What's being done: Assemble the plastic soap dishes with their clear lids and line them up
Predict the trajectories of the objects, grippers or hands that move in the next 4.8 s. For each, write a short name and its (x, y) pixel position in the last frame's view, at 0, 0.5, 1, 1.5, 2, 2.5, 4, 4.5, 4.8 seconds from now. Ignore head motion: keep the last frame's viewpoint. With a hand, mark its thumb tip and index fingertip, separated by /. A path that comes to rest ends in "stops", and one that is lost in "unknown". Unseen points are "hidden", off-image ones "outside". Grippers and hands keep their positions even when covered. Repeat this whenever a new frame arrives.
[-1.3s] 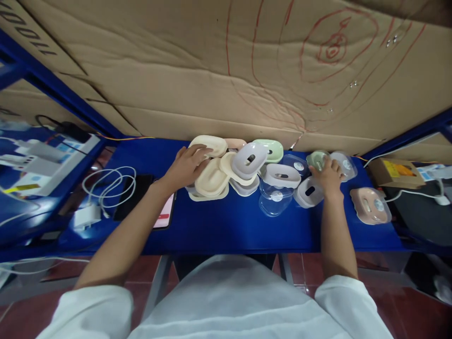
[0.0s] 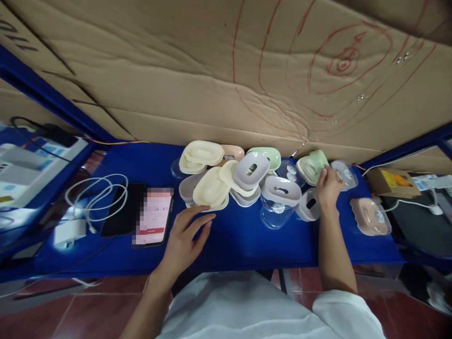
grey slotted soap dish: (344, 175) (339, 171) (345, 173) (338, 173) (281, 200) (211, 216) (233, 158) (238, 158) (238, 158)
green slotted soap dish: (316, 163) (313, 170) (319, 160) (301, 170) stops
pink slotted soap dish: (370, 217) (370, 217) (370, 217) (370, 217) (370, 217) (370, 217) (370, 217) (363, 220) (246, 232)
cream soap dish tray: hidden hidden hidden hidden hidden hidden (247, 145) (231, 148) (231, 148)
left hand: (207, 222)/(215, 216) (227, 239)/(237, 235) (248, 251)/(257, 249) (248, 251)/(257, 250) (251, 266)/(241, 206) (205, 227)/(218, 201) (214, 210)/(192, 184) (261, 246)/(265, 235) (266, 269)/(258, 210)
right hand: (321, 170)/(319, 166) (335, 171)/(343, 166) (316, 170)/(315, 167) (330, 174)/(343, 167) (293, 221)/(296, 190) (237, 193)/(234, 168) (268, 156)/(262, 145) (354, 224)/(374, 217) (263, 264)/(265, 236)

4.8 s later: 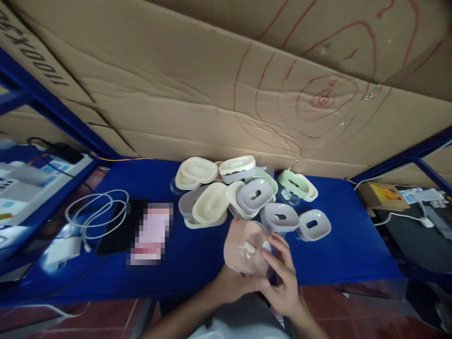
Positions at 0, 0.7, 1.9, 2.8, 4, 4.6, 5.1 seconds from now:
grey slotted soap dish: (255, 194) (255, 194) (255, 194) (255, 194) (254, 200) (219, 254) (224, 258)
pink slotted soap dish: (246, 248) (213, 232) (255, 158) stops
cream soap dish tray: (211, 202) (211, 202) (211, 202) (212, 206) (221, 266) hidden hidden
cream soap dish tray: hidden hidden (286, 173) (278, 178) stops
left hand: (266, 285)/(257, 225) (227, 251)/(216, 213) (241, 249)/(229, 219) (217, 233)/(213, 218) (216, 277)/(215, 267) (210, 275)/(216, 252) (215, 278)/(222, 259)
right hand: (264, 282)/(265, 252) (236, 252)/(224, 222) (285, 186)/(285, 177) (263, 261)/(257, 268) (250, 212)/(248, 201) (214, 282)/(208, 267) (260, 245)/(259, 230)

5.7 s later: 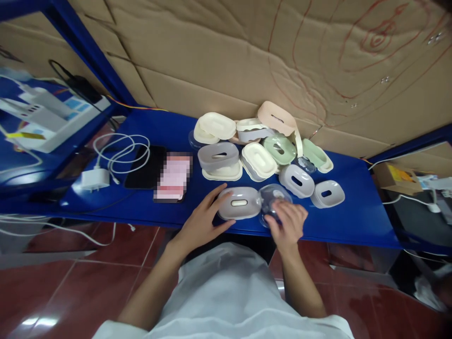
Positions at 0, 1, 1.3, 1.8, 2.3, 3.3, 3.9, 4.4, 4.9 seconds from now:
grey slotted soap dish: (239, 202) (238, 199) (238, 204) (375, 193) (363, 194) stops
grey slotted soap dish: (297, 181) (297, 181) (297, 181) (297, 181) (297, 181) (264, 194) (249, 218) (247, 214) (264, 192)
grey slotted soap dish: (328, 194) (328, 194) (328, 194) (328, 194) (328, 194) (331, 193) (298, 186) stops
cream soap dish tray: (258, 160) (258, 160) (258, 160) (258, 160) (258, 160) (258, 160) (258, 159) (281, 201) (269, 215)
clear plastic lid: (274, 202) (239, 197) (238, 201) (377, 190) (365, 192) stops
left hand: (232, 219)/(233, 193) (231, 217)/(230, 193) (231, 220)/(230, 196) (229, 213)/(233, 194) (230, 212)/(234, 201) (250, 220)/(263, 208) (240, 235)/(242, 232) (237, 232)/(240, 229) (255, 209)/(257, 204)
right hand: (262, 210)/(265, 201) (245, 216)/(241, 204) (243, 219)/(239, 202) (353, 197)/(387, 195) (316, 217)/(312, 204) (316, 201)/(326, 190) (260, 181)/(260, 169) (288, 227)/(281, 218) (283, 235)/(276, 223)

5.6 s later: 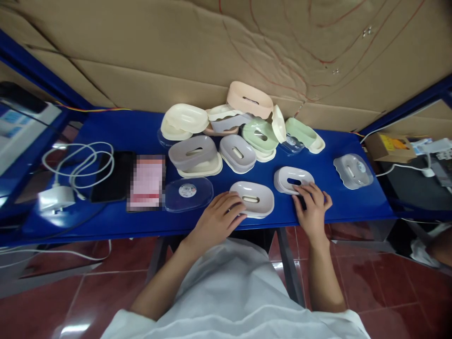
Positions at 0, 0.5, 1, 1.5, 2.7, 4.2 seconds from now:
grey slotted soap dish: (251, 200) (249, 198) (228, 198) (234, 196) (326, 176) (326, 176)
grey slotted soap dish: (294, 181) (294, 181) (294, 181) (294, 181) (294, 179) (248, 206)
clear plastic lid: (188, 193) (188, 193) (212, 190) (233, 194) (328, 173) (328, 173)
left hand: (245, 215)/(247, 210) (230, 214)/(238, 208) (218, 205)/(220, 193) (227, 214)/(233, 190) (224, 209)/(228, 191) (220, 225)/(227, 211)
right hand: (296, 197)/(294, 187) (257, 220)/(249, 208) (243, 214)/(248, 191) (246, 214)/(244, 196) (285, 194)/(289, 179) (259, 225)/(253, 216)

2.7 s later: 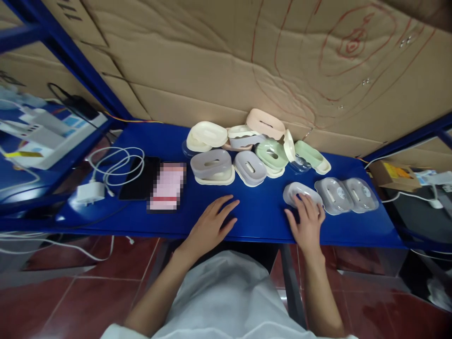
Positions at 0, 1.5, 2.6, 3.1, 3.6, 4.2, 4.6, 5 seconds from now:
grey slotted soap dish: (302, 196) (257, 217) (234, 211) (234, 210) (234, 210) (237, 208) (236, 210) (239, 216)
clear plastic lid: hidden hidden (298, 170) (297, 177) (270, 199) (236, 206) (236, 208) (239, 214)
left hand: (234, 219)/(239, 202) (229, 234)/(237, 220) (225, 228)/(232, 221) (225, 228)/(233, 221) (225, 227)/(226, 208) (228, 229)/(230, 208) (228, 228)/(228, 212) (227, 230)/(230, 215)
right hand: (292, 210)/(296, 196) (266, 238)/(261, 228) (294, 175)/(302, 164) (301, 175)/(304, 166) (277, 216)/(278, 199) (248, 226)/(240, 211) (247, 229)/(239, 214) (245, 234)/(245, 210)

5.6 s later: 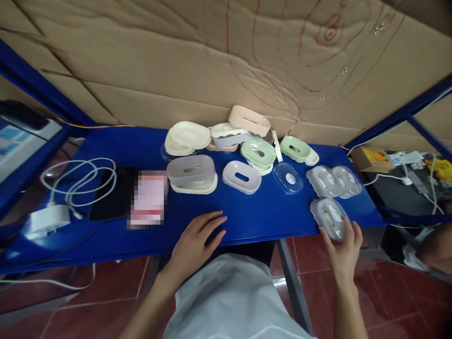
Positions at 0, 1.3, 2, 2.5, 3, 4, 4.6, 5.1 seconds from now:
grey slotted soap dish: (330, 218) (336, 202) stops
grey slotted soap dish: (242, 177) (241, 206) (234, 215) (233, 207) (243, 220) (234, 178) stops
green slotted soap dish: (295, 148) (295, 148) (246, 197) (259, 188) (268, 192) (270, 205) (231, 218) (230, 219)
cream soap dish tray: (196, 186) (196, 186) (196, 186) (195, 188) (212, 199) (236, 226) (233, 233) hidden
clear plastic lid: (332, 217) (338, 200) stops
left hand: (222, 231)/(227, 218) (226, 229)/(234, 216) (224, 229)/(223, 207) (208, 213)/(210, 194) (218, 214)/(220, 209) (232, 242)/(235, 216) (224, 238)/(230, 228) (221, 236)/(228, 222)
right hand: (323, 229)/(345, 216) (282, 175)/(274, 165) (259, 210)/(256, 199) (262, 206)/(258, 199) (253, 219)/(247, 209) (280, 227)/(273, 222) (249, 238)/(236, 233) (283, 194)/(297, 181)

